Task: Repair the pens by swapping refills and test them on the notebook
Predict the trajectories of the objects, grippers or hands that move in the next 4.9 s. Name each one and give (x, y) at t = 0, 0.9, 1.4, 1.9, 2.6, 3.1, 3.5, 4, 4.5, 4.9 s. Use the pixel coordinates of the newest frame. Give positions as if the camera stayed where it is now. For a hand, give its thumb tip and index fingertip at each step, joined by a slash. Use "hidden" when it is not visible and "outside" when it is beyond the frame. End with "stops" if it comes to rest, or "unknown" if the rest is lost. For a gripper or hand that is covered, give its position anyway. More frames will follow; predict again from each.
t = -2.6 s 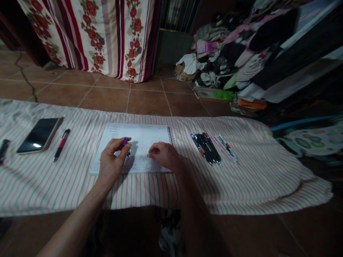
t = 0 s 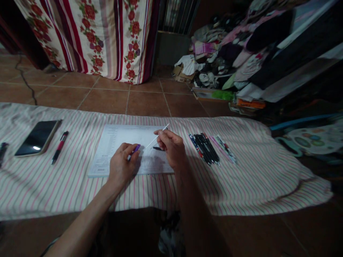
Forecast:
thin white pen refill: (156, 138) (154, 138) (149, 140) (145, 141) stops
right hand: (159, 131)/(154, 134) (154, 133)/(150, 137) (147, 138)/(143, 142) (142, 143)/(137, 145) (140, 145)/(136, 142) (143, 141)/(138, 140) (146, 139)/(142, 140) (142, 141)/(139, 145) (143, 139)/(141, 142) (144, 139)/(143, 143)

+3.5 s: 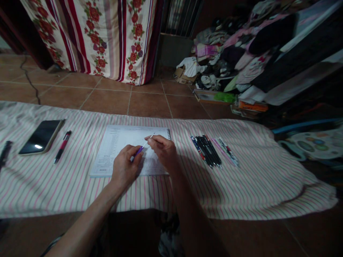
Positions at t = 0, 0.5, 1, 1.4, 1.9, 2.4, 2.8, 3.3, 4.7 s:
left hand: (141, 153)/(143, 149) (141, 153)/(143, 148) (142, 151)/(143, 149) (146, 153)/(146, 150) (149, 154)/(147, 151) (146, 155)/(143, 153) (144, 155)/(142, 154) (144, 154)/(143, 152) (141, 151)/(141, 149)

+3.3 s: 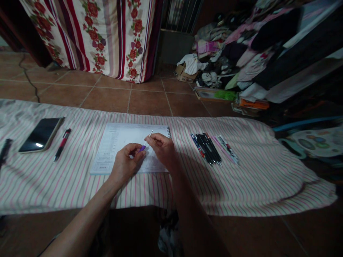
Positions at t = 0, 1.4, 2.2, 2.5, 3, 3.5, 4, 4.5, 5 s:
thin white pen refill: (148, 140) (142, 137) (145, 138) (144, 138) (145, 138) (151, 138) (150, 138) (148, 138) (147, 138)
right hand: (145, 139)/(146, 143) (142, 138)/(138, 136) (142, 138)/(139, 139) (141, 140)/(138, 141) (144, 140)/(140, 138) (152, 134)/(149, 137) (149, 137)/(147, 142) (146, 138)/(144, 142) (144, 138)/(143, 143)

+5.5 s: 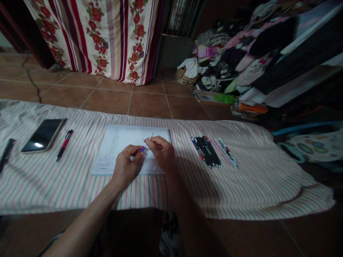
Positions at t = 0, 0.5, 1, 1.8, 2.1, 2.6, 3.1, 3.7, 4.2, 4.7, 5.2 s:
left hand: (143, 153)/(144, 150) (143, 153)/(145, 150) (145, 154)/(148, 153) (145, 152)/(148, 150) (148, 149)/(150, 148) (149, 150)/(151, 148) (144, 151)/(146, 148) (138, 154)/(138, 151) stops
right hand: (147, 141)/(144, 145) (149, 139)/(148, 145) (149, 141)/(148, 147) (149, 139)/(149, 146) (155, 136)/(154, 143) (154, 138)/(153, 145) (148, 141)/(144, 142) (153, 133)/(150, 138) (157, 132)/(154, 136) (148, 137)/(146, 143) (143, 140)/(143, 146)

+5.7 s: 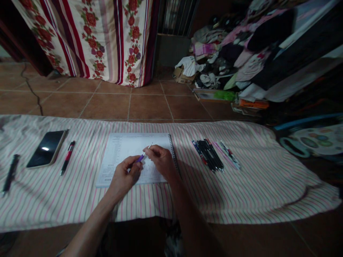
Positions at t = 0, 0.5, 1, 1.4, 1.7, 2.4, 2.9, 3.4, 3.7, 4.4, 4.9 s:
black pen grip section: (162, 158) (162, 158) (162, 158) (162, 158) (162, 158) (164, 159) (167, 146) (169, 146) (169, 144) (170, 142) (167, 142)
right hand: (145, 150)/(146, 156) (144, 150)/(145, 156) (145, 154)/(141, 151) (162, 147)/(161, 143) (165, 154)/(163, 153) (163, 161)/(162, 160) (165, 146)/(163, 142) (166, 146)/(161, 141) (163, 147)/(161, 140) (168, 141)/(163, 140) (166, 141)/(161, 140)

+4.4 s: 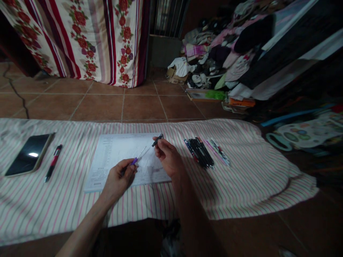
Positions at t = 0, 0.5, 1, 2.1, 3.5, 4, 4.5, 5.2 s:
black pen grip section: (156, 141) (154, 142) (152, 143) (150, 144) (147, 146) (139, 151) stops
right hand: (158, 141)/(154, 139) (156, 141)/(152, 139) (153, 142)/(149, 140) (150, 143)/(148, 142) (147, 147)/(145, 143) (139, 153)/(137, 149) (139, 154)/(137, 150) (138, 155)/(139, 148)

